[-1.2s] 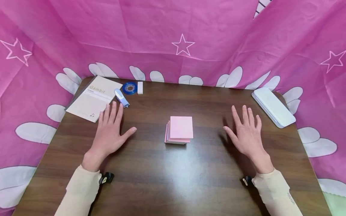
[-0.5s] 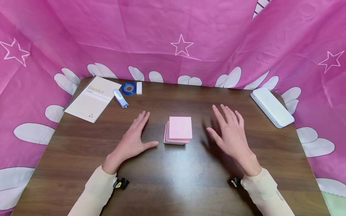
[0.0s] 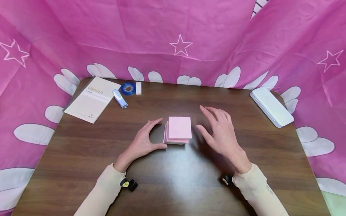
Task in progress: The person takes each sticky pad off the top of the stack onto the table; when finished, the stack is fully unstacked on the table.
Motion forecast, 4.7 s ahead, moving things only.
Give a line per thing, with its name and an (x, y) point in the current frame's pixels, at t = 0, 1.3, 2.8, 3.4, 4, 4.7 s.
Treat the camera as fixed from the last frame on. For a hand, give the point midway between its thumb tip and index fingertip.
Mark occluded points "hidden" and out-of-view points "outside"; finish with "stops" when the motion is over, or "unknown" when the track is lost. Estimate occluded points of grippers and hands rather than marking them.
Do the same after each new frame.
pink sticky pad: (180, 128) (180, 128) (200, 106) (200, 99) stops
right hand: (192, 117) (177, 129) (197, 106) (196, 102) (196, 101) (191, 110)

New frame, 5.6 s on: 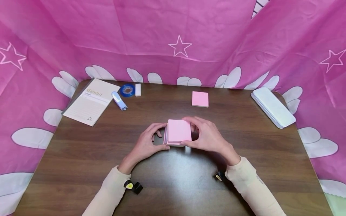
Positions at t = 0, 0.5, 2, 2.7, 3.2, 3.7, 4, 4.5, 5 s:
pink sticky pad: (180, 130) (194, 119) (218, 101) stops
green sticky pad: hidden (179, 130) (179, 130) (179, 130) (179, 130) (179, 130) (178, 131) (204, 119) (236, 113)
right hand: (176, 131) (191, 120) (215, 103) (216, 103) (197, 115) (176, 130) (175, 132) (199, 121) (229, 115)

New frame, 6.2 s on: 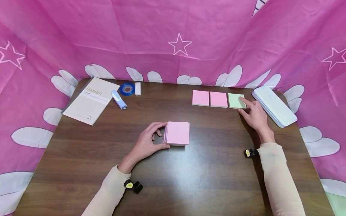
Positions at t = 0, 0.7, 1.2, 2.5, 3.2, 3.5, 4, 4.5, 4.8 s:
pink sticky pad: (178, 133) (178, 133) (178, 133) (195, 120) (201, 120) (200, 117) stops
right hand: (233, 104) (221, 107) (189, 123) (189, 121) (196, 120) (196, 118) (196, 117) (187, 122) (176, 131)

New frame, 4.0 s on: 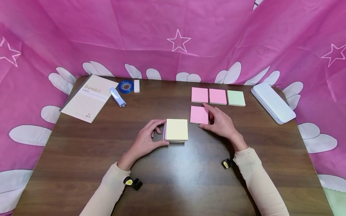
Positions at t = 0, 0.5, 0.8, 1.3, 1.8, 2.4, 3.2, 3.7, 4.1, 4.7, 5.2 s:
yellow sticky pad: (177, 130) (177, 130) (177, 130) (177, 130) (191, 123) (219, 115) stops
right hand: (195, 114) (186, 119) (176, 128) (174, 131) (187, 125) (214, 116) (216, 117) (215, 115) (197, 117) (175, 129) (174, 132)

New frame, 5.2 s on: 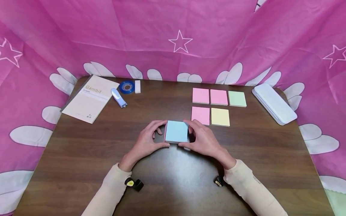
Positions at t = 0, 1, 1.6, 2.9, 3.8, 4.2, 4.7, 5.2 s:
blue sticky pad: (177, 131) (233, 123) (240, 119) stops
yellow sticky pad: hidden (177, 132) (177, 132) (177, 132) (177, 132) (178, 132) (198, 135) (202, 137)
right hand: (175, 133) (229, 124) (237, 120) (219, 121) (174, 133) (175, 133) (194, 136) (197, 137)

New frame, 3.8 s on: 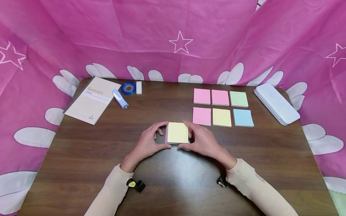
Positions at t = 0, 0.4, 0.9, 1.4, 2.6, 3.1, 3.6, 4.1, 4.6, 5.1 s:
yellow sticky pad: (178, 133) (179, 132) (199, 136) (203, 137) stops
pink sticky pad: hidden hidden (177, 133) (177, 133) (177, 133) (177, 133) (177, 133) (192, 133) (218, 137) (224, 138)
right hand: (175, 134) (176, 133) (195, 137) (199, 137) (194, 137) (179, 134) (175, 134) (189, 134) (214, 138) (221, 139)

